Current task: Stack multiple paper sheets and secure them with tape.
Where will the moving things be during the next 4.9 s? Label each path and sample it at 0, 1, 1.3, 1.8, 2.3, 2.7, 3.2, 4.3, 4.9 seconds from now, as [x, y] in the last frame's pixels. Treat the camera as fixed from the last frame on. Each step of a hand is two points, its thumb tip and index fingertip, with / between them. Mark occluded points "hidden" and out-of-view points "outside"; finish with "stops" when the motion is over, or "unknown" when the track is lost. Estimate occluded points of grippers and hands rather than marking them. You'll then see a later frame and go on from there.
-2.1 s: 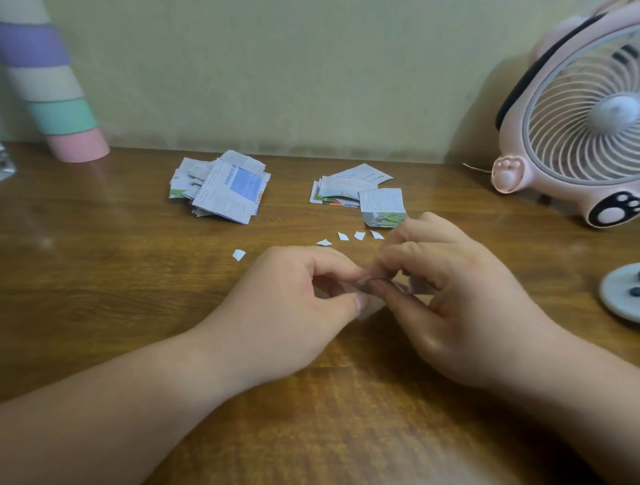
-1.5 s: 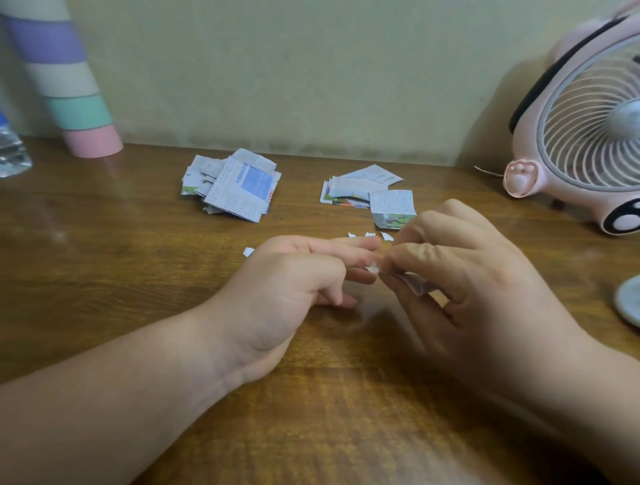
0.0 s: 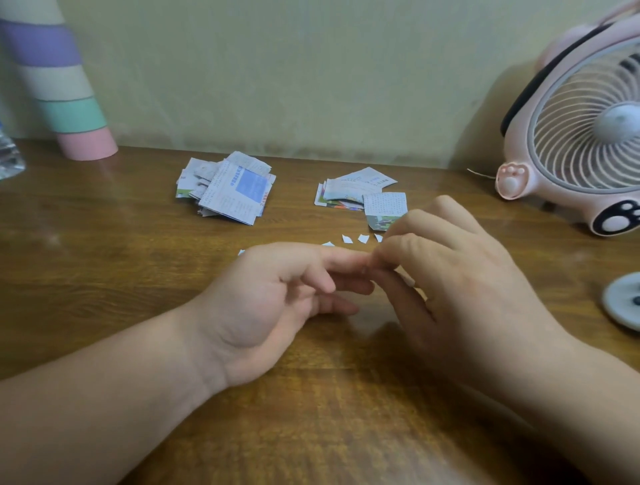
printed paper sheet: hidden [406, 335] [449, 341] [406, 321] [382, 291] [398, 324] [359, 341] stops
thin white tape roll: hidden hidden hidden hidden [498, 296] [498, 296] [498, 296] [401, 292] [436, 311]
left hand: [324, 289]/[381, 278] [345, 240]/[345, 265] [395, 290]/[390, 214] [357, 274]/[352, 218] [365, 250]/[374, 259] [360, 261]/[364, 262] [402, 243]/[364, 317] [383, 286]/[389, 260] [386, 283]/[398, 240]
right hand: [381, 254]/[385, 265] [385, 279]/[397, 257] [387, 284]/[386, 262] [430, 205]/[407, 283] [385, 294]/[391, 318] [377, 285]/[397, 309] [369, 301]/[391, 330] [403, 307]/[412, 317] [404, 264]/[403, 282]

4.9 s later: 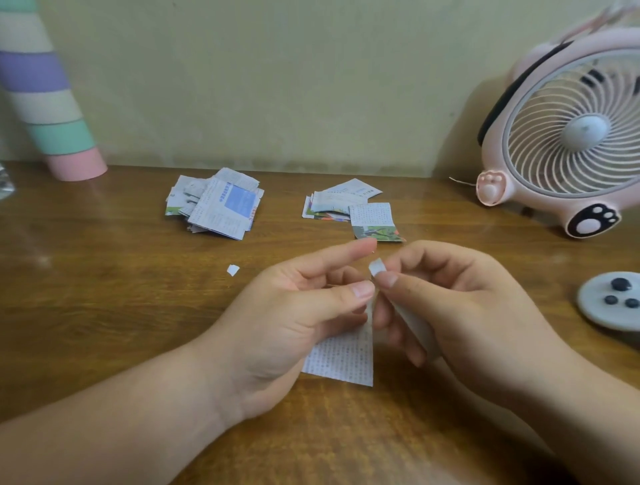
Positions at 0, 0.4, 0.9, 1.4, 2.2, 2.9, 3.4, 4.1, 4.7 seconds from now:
thin white tape roll: [408, 320] [402, 323] [383, 339] [407, 311] [438, 273] hidden hidden hidden hidden
small white tape piece: hidden hidden hidden hidden [344, 269] [348, 287] [370, 274] hidden hidden
left hand: [367, 294]/[378, 252] [369, 273]/[388, 278] [373, 275]/[377, 284] [353, 277]/[355, 276] [348, 274]/[356, 276] [380, 303]/[367, 299] [388, 315]/[381, 283] [372, 328]/[407, 287] [377, 335]/[395, 265]
right hand: [382, 275]/[382, 293] [377, 269]/[367, 291] [351, 277]/[358, 300] [341, 287]/[353, 317] [416, 237]/[413, 219] [369, 290]/[385, 306] [373, 293]/[376, 311] [376, 281]/[391, 314] [393, 284]/[386, 300]

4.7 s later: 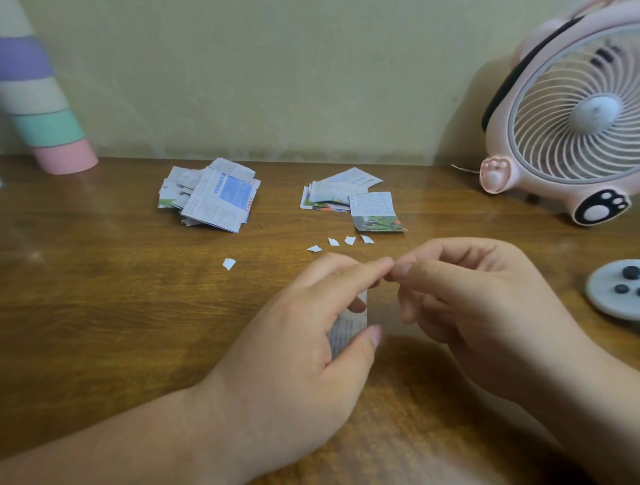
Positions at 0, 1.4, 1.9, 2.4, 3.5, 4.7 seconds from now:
printed paper sheet: [346, 328] [346, 328] [346, 328] [346, 328] [351, 342] [395, 342]
small white tape piece: hidden [371, 281] [394, 265] hidden [347, 257] [347, 257]
left hand: [379, 330]/[397, 256] [368, 295]/[377, 276] [375, 304]/[380, 288] [373, 281]/[380, 318] [339, 276]/[325, 222] [365, 318]/[367, 242]
right hand: [396, 276]/[388, 293] [363, 289]/[384, 304] [398, 273]/[405, 284] [364, 235]/[357, 244] [362, 331]/[351, 295] [362, 291]/[369, 297]

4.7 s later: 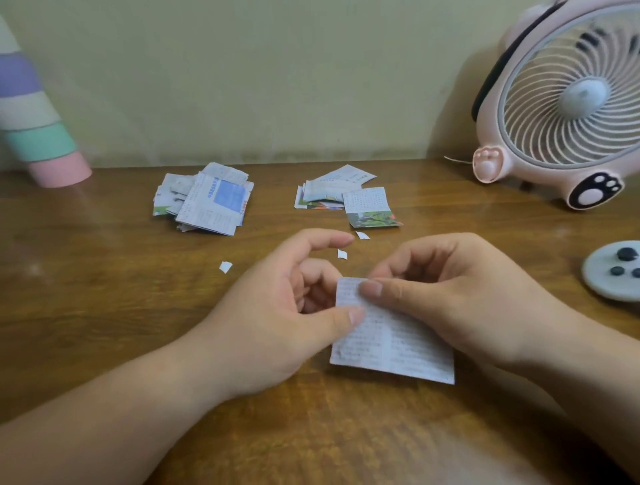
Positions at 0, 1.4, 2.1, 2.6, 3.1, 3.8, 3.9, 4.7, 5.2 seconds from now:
printed paper sheet: [390, 335] [412, 281] [413, 284] [415, 279] [397, 293] [402, 285] [396, 289] [395, 267] [399, 262]
left hand: [361, 313]/[360, 237] [356, 307]/[375, 271] [361, 312]/[380, 281] [378, 307]/[378, 297] [368, 295]/[372, 310] [361, 288]/[364, 287] [374, 287]/[364, 288] [276, 202]/[389, 259] [259, 193]/[386, 249]
right hand: [357, 286]/[365, 292] [381, 284]/[373, 269] [378, 284]/[376, 269] [384, 292]/[381, 282] [426, 207]/[420, 202] [383, 270]/[386, 199] [383, 273]/[384, 203] [370, 248]/[375, 261] [373, 241]/[378, 250]

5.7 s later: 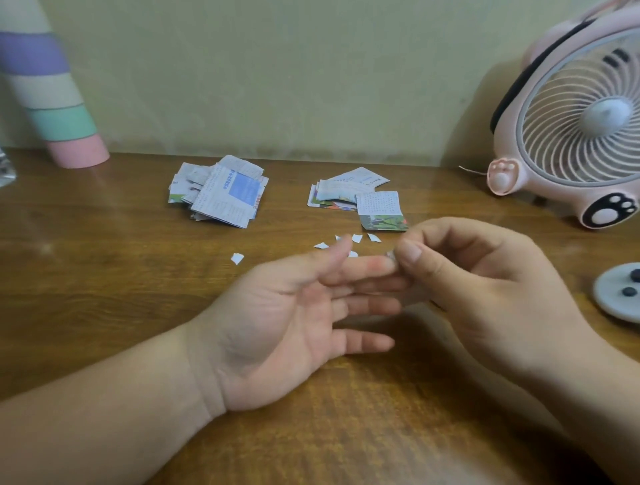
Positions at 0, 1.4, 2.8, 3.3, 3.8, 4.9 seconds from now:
printed paper sheet: [415, 285] [391, 348] [377, 297] [373, 331] [384, 369] [358, 355]
thin white tape roll: [474, 286] [474, 286] [474, 286] [474, 286] [474, 286] [401, 299]
left hand: [349, 238]/[405, 271] [363, 281]/[373, 291] [338, 263]/[318, 239] [363, 248]/[349, 273] [413, 288]/[375, 365] [384, 288]/[389, 256]
right hand: [400, 249]/[400, 266] [374, 279]/[377, 292] [391, 272]/[405, 251] [373, 306]/[389, 307] [367, 321]/[382, 336] [390, 281]/[390, 223]

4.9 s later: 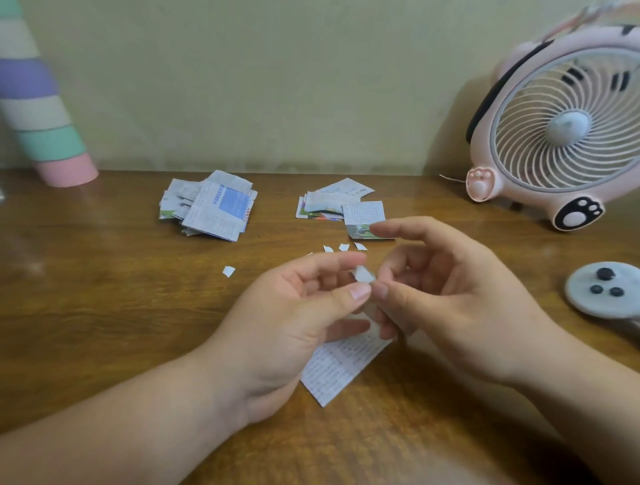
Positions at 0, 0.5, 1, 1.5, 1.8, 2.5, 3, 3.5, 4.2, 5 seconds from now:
thin white tape roll: [385, 305] [394, 318] [398, 317] [387, 325] [371, 342] [435, 270] hidden hidden hidden hidden
small white tape piece: hidden hidden hidden hidden hidden [348, 263] [353, 280] [357, 283] [362, 286] [368, 285]
left hand: [368, 295]/[373, 264] [364, 288]/[369, 276] [379, 280]/[386, 269] [374, 271]/[377, 277] [357, 275]/[370, 272] [354, 275]/[361, 288] [359, 294]/[369, 294] [370, 313]/[375, 303] [345, 309]/[372, 292] [340, 348]/[382, 290]
right hand: [373, 288]/[371, 234] [365, 284]/[356, 280] [364, 273]/[363, 295] [352, 275]/[354, 299] [342, 284]/[358, 312] [406, 263]/[397, 219] [380, 261]/[387, 268] [353, 303]/[372, 308] [369, 288]/[372, 291] [368, 292]/[376, 294]

